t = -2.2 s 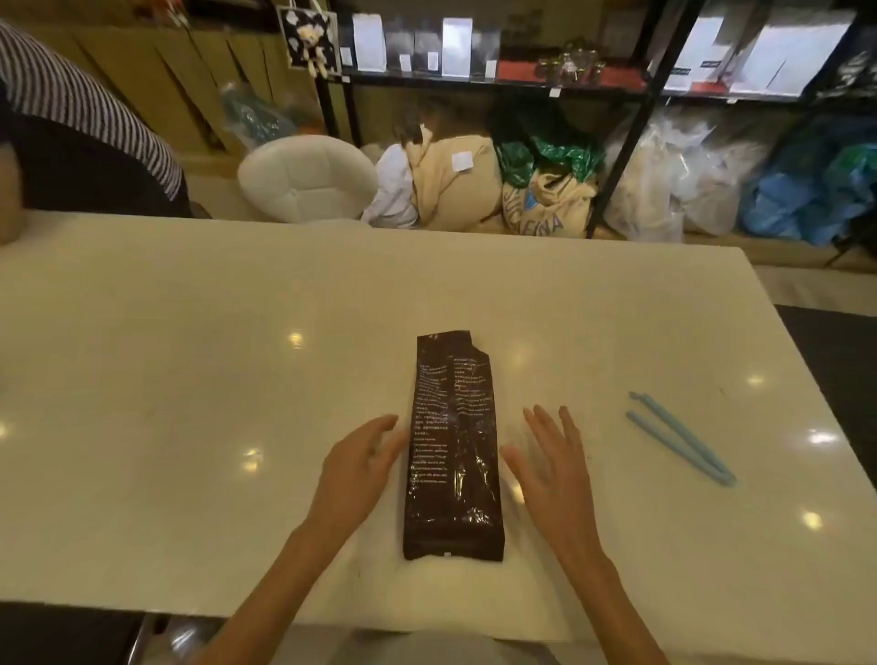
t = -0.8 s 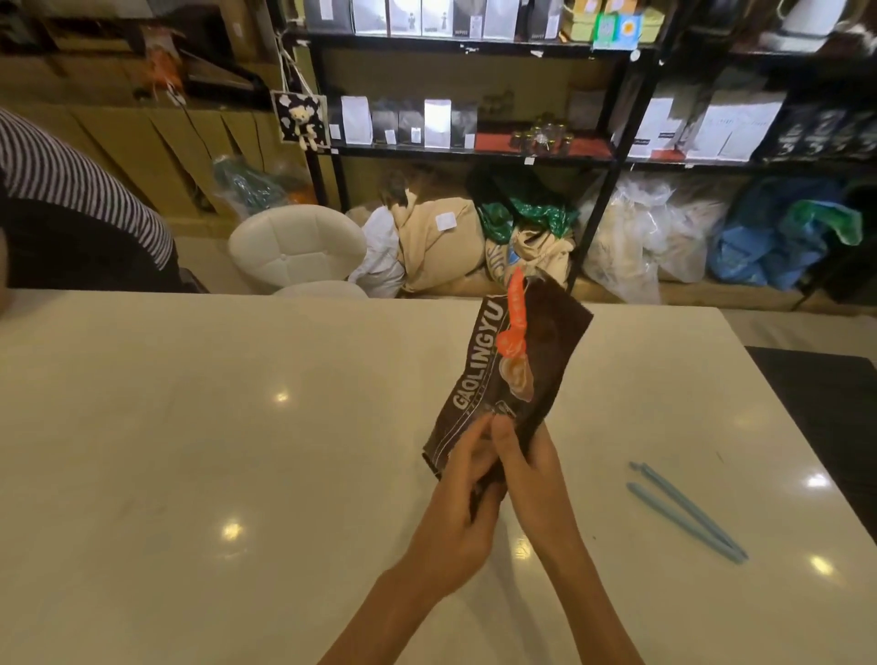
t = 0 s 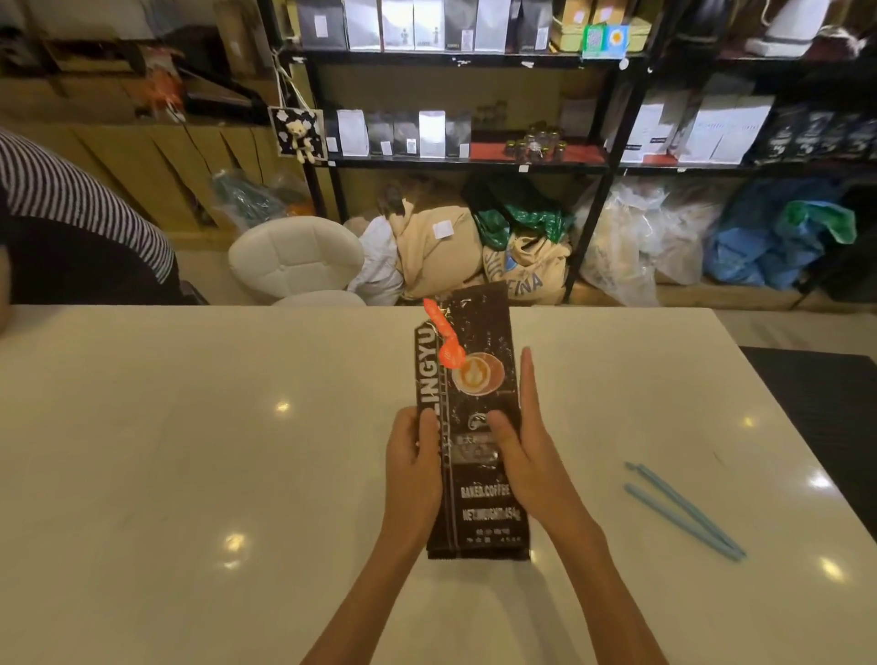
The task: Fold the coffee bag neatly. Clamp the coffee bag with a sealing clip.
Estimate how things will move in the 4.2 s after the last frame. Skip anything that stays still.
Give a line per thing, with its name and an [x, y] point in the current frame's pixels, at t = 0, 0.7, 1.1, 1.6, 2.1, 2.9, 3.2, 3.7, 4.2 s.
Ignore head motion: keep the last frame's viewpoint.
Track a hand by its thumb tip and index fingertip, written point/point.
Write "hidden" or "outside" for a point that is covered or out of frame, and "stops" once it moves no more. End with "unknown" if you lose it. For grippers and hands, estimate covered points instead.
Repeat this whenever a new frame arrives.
dark brown coffee bag: [471, 425] [467, 453] [467, 469] [474, 459] [471, 469] [513, 499] [528, 505] [586, 513] [613, 510]
light blue sealing clip: [684, 511] [684, 511] [684, 511] [684, 511] [684, 511] [684, 511] [695, 507] [662, 472] [639, 462]
left hand: [431, 411]/[442, 418] [457, 449]/[466, 408] [445, 439]/[450, 430] [439, 400]/[444, 405] [449, 425]/[444, 436] [486, 453]/[483, 469] [503, 464]/[496, 467] [555, 472]/[546, 469] [578, 472]/[573, 468]
right hand: [493, 407]/[511, 353] [483, 447]/[488, 399] [485, 440]/[480, 424] [492, 401]/[491, 402] [518, 425]/[490, 439] [647, 478]/[647, 481] [683, 528]/[685, 518] [650, 472]/[643, 467] [624, 457]/[635, 441]

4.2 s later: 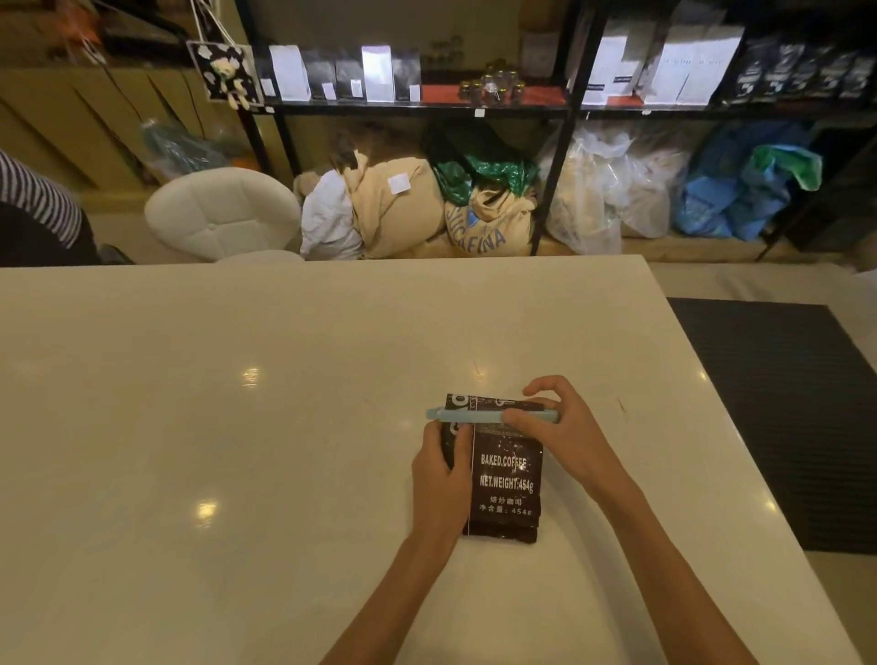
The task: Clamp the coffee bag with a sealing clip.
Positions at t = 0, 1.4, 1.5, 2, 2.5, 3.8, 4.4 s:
dark brown coffee bag: [495, 466] [492, 459] [494, 460] [487, 460] [487, 461] [467, 424] [467, 425]
light blue sealing clip: [492, 415] [480, 407] [483, 408] [477, 406] [477, 409] [454, 383] [455, 381]
left hand: [462, 428]/[461, 424] [464, 417]/[463, 410] [465, 415]/[468, 409] [449, 404]/[452, 404] [444, 409]/[448, 399] [452, 394]/[439, 388] [442, 401]/[441, 394]
right hand: [506, 412]/[524, 394] [482, 406]/[493, 400] [486, 405]/[496, 399] [478, 404]/[495, 399] [476, 408]/[491, 401] [508, 399]/[487, 412] [523, 397]/[492, 421]

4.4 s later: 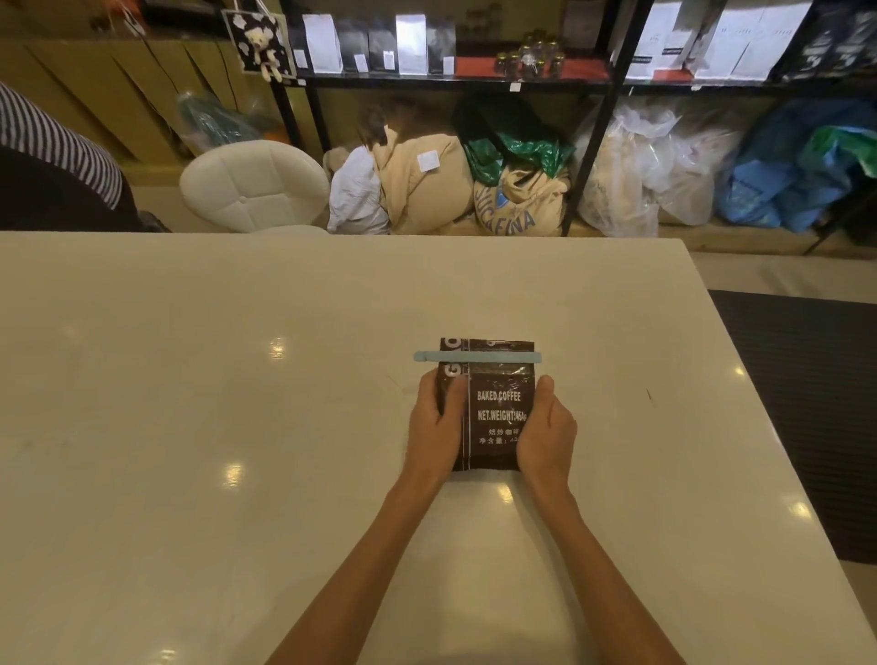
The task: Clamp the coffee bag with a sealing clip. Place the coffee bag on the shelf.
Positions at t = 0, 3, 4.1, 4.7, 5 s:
dark brown coffee bag: [488, 404] [627, 579] outside outside outside
light blue sealing clip: [478, 357] [710, 542] outside outside outside
left hand: [464, 379]/[462, 372] [574, 506]/[610, 535] outside outside outside
right hand: [547, 379]/[513, 402] [745, 573]/[763, 561] outside outside outside

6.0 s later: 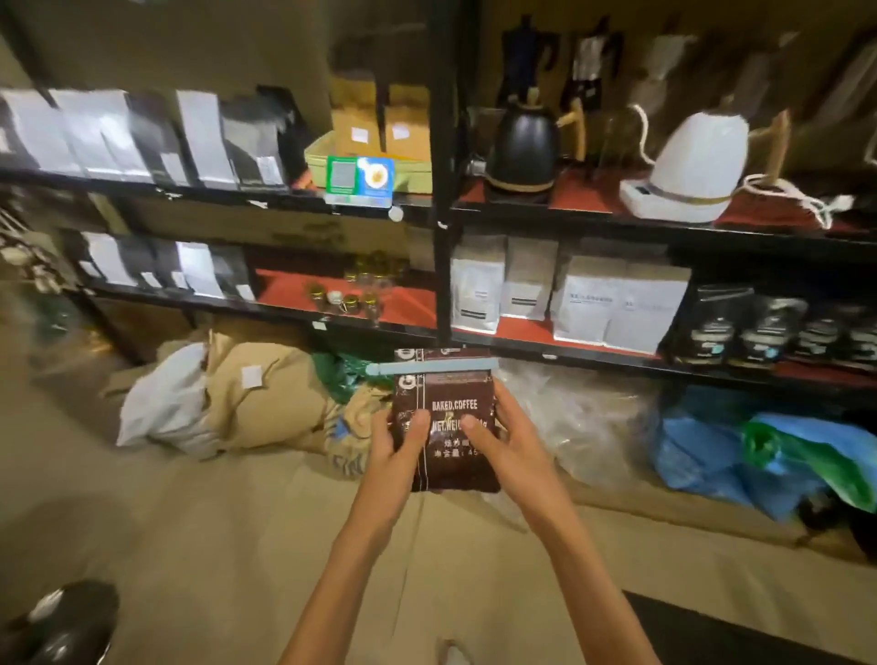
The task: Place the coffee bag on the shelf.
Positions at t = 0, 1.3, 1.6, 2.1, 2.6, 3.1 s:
dark brown coffee bag: [444, 420] [226, 254] [247, 249] [256, 276] stops
light blue sealing clip: [433, 366] [228, 242] [247, 242] [256, 267] stops
left hand: [423, 411]/[409, 393] [214, 261]/[218, 241] [213, 244]/[217, 237] [228, 255]/[237, 253] stops
right hand: [461, 418]/[473, 378] [227, 245]/[235, 243] [245, 244]/[254, 242] [256, 269]/[264, 264] stops

